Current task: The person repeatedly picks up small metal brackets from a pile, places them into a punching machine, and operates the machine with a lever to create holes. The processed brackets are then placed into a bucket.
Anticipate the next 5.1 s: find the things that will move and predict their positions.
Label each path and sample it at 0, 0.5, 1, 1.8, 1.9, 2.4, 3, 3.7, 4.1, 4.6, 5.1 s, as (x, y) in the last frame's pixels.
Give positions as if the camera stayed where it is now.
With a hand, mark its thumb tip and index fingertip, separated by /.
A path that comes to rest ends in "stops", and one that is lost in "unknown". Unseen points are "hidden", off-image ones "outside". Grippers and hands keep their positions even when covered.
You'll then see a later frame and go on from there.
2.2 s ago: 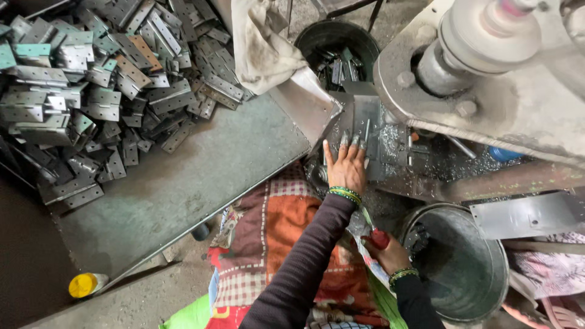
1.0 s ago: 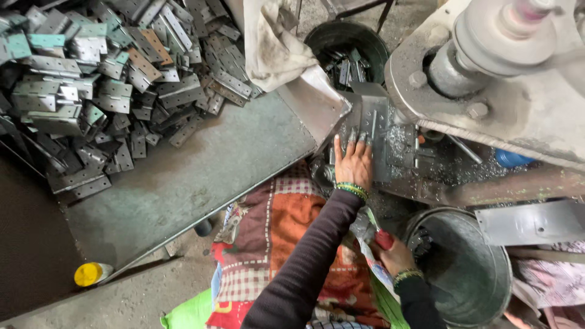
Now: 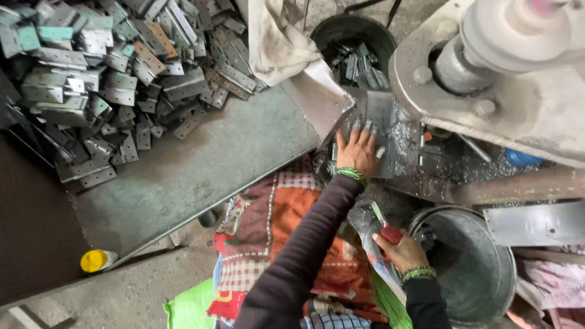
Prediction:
steel hinge: hidden hidden hidden hidden hidden hidden (209, 175) (190, 182) stops
bunch of steel hinges: hidden hidden (227, 45) (240, 107) (237, 120) (225, 152) stops
left hand: (381, 147)/(374, 129) (259, 121)/(254, 108) (235, 34)/(238, 23) (246, 84)/(249, 76) (241, 97)/(245, 89) (223, 141)/(215, 126) (204, 180)/(206, 168) (182, 201)/(177, 193) (183, 199)/(175, 190) (187, 204)/(173, 194) (187, 201)/(173, 195)
right hand: (376, 237)/(389, 234) (372, 232)/(386, 233) (382, 235)/(377, 232) (368, 231)/(377, 234) (369, 232)/(378, 234) (370, 238)/(381, 247) (372, 239)/(386, 250) (371, 238)/(385, 249) (371, 238)/(386, 247) stops

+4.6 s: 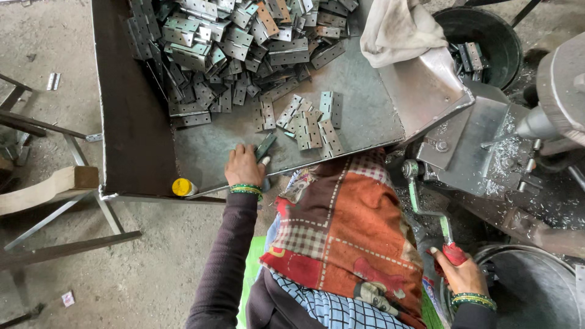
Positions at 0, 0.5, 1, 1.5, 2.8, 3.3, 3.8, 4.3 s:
crank lever with red grip: (453, 253) (453, 253) (453, 254) (452, 254) (448, 254) (448, 254) (453, 253) (468, 248)
steel hinge: (265, 146) (266, 145) (269, 147) (270, 146) (373, 143) (473, 170) (474, 153) (478, 153)
left hand: (262, 163)/(252, 150) (262, 160)/(252, 152) (266, 159)/(255, 147) (263, 151)/(260, 147) (371, 157)/(362, 149) (464, 191)/(461, 169) (470, 176)/(469, 152) (472, 184)/(469, 155)
right hand: (433, 251)/(443, 265) (433, 250)/(444, 262) (433, 250)/(447, 261) (432, 250)/(447, 256) (432, 253)/(449, 255) (433, 254)/(443, 254) (438, 251)/(454, 252) (451, 248)/(477, 252)

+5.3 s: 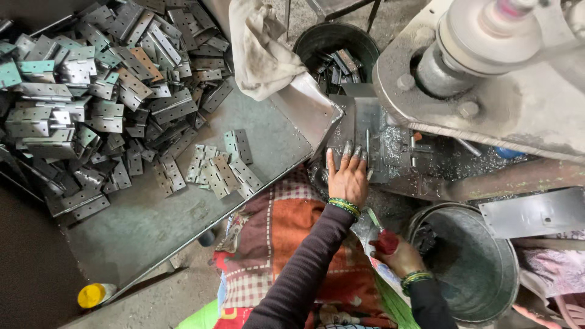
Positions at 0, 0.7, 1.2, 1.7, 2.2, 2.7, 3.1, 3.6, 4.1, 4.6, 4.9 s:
crank lever with red grip: (386, 241) (394, 236) (391, 238) (385, 241) (382, 240) (394, 238) (395, 239) (394, 239) (395, 239) (387, 241) (397, 235)
steel hinge: (367, 147) (368, 131) (368, 124) (361, 112) (360, 112) (372, 158) (377, 167) (389, 172) (376, 166) (374, 155) (371, 153)
left hand: (363, 171)/(362, 157) (363, 157)/(363, 141) (363, 150)/(363, 133) (360, 137)/(361, 126) (360, 136)/(364, 123) (378, 195)/(367, 169) (365, 186)/(368, 167) (382, 178)/(381, 172) (382, 186)/(369, 164) (370, 170)/(365, 147) (378, 182)/(365, 155)
right hand: (374, 250)/(384, 234) (385, 254)/(395, 244) (380, 250)/(390, 236) (373, 247)/(386, 232) (366, 246)/(380, 235) (380, 249)/(396, 236) (380, 250)/(399, 240) (381, 251)/(397, 238) (381, 247)/(399, 235) (372, 245)/(389, 238) (382, 244)/(400, 237)

